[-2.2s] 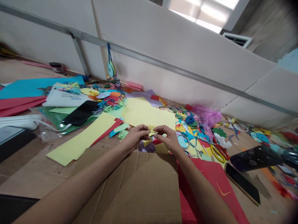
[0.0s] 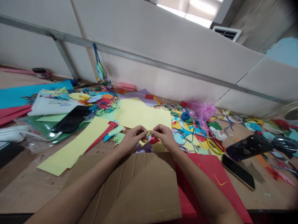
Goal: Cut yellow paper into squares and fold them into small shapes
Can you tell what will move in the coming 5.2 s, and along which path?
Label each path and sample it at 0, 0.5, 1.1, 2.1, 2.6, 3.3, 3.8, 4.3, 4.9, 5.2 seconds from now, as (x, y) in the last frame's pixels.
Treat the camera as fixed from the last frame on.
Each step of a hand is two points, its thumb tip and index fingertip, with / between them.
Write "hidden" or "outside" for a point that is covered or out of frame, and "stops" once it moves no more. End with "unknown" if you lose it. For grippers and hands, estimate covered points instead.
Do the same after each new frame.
small folded yellow paper: (149, 134) (150, 135) (153, 136) (153, 142) (152, 144) (151, 145) (151, 145) (152, 145) (154, 139) (153, 140)
left hand: (151, 132)/(147, 134) (152, 134)/(148, 139) (154, 135)/(151, 139) (154, 140)/(152, 143) (152, 141)/(152, 144) (153, 139)/(149, 144) (152, 140)/(149, 144) (152, 140)/(151, 142) (152, 138)/(150, 140) (154, 141)/(151, 142)
right hand: (150, 132)/(154, 133) (151, 131)/(153, 133) (154, 135)/(156, 135) (156, 141)/(157, 141) (154, 142)/(156, 143) (152, 143)/(155, 145) (153, 143)/(154, 144) (153, 144)/(154, 147) (153, 142)/(157, 145) (152, 143)/(156, 146)

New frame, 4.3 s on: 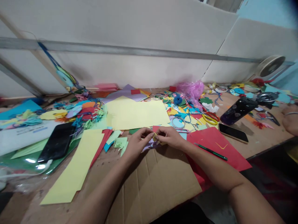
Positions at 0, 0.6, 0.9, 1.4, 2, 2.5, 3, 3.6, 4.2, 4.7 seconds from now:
small folded yellow paper: (155, 138) (155, 132) (154, 133) (147, 129) (147, 128) (150, 129) (154, 132) (151, 131) stops
small pink-handled scissors: (182, 131) (182, 131) (182, 131) (178, 130) (174, 129) (176, 122) (168, 125) (161, 128) (160, 131) (159, 131)
left hand: (154, 133)/(153, 135) (153, 132)/(151, 134) (155, 133)/(153, 135) (149, 128)/(145, 128) (149, 128)/(146, 128) (152, 130)/(151, 130) (156, 133)/(154, 133) (154, 131)/(152, 133) stops
right hand: (155, 137)/(157, 139) (155, 135)/(159, 136) (154, 136)/(159, 137) (174, 124)/(174, 125) (179, 126)/(175, 127) (175, 118)/(177, 117) (159, 131)/(159, 130) (160, 129)/(158, 129) (157, 135)/(155, 133) (158, 134)/(156, 135)

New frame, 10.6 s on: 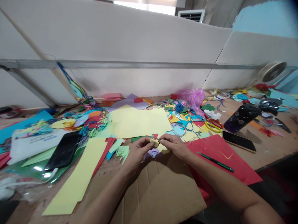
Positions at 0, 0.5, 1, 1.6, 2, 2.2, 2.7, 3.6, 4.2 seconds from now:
small pink-handled scissors: (159, 141) (163, 137) (164, 136) (161, 138) (159, 139) (159, 139) (158, 140) (159, 139) (164, 138)
left hand: (156, 143)/(155, 142) (159, 145)/(157, 146) (160, 148)/(158, 148) (153, 140)/(151, 140) (154, 140)/(153, 141) (154, 140)/(152, 141) (154, 141)/(152, 141) (156, 142)/(154, 142) (153, 138)/(153, 140)
right hand: (159, 141)/(159, 145) (160, 144)/(158, 136) (162, 140)/(162, 141) (161, 141)/(159, 142) (160, 141)/(159, 144) (160, 142)/(159, 144) (159, 141)/(159, 144) (160, 140)/(159, 143) (161, 139)/(159, 138)

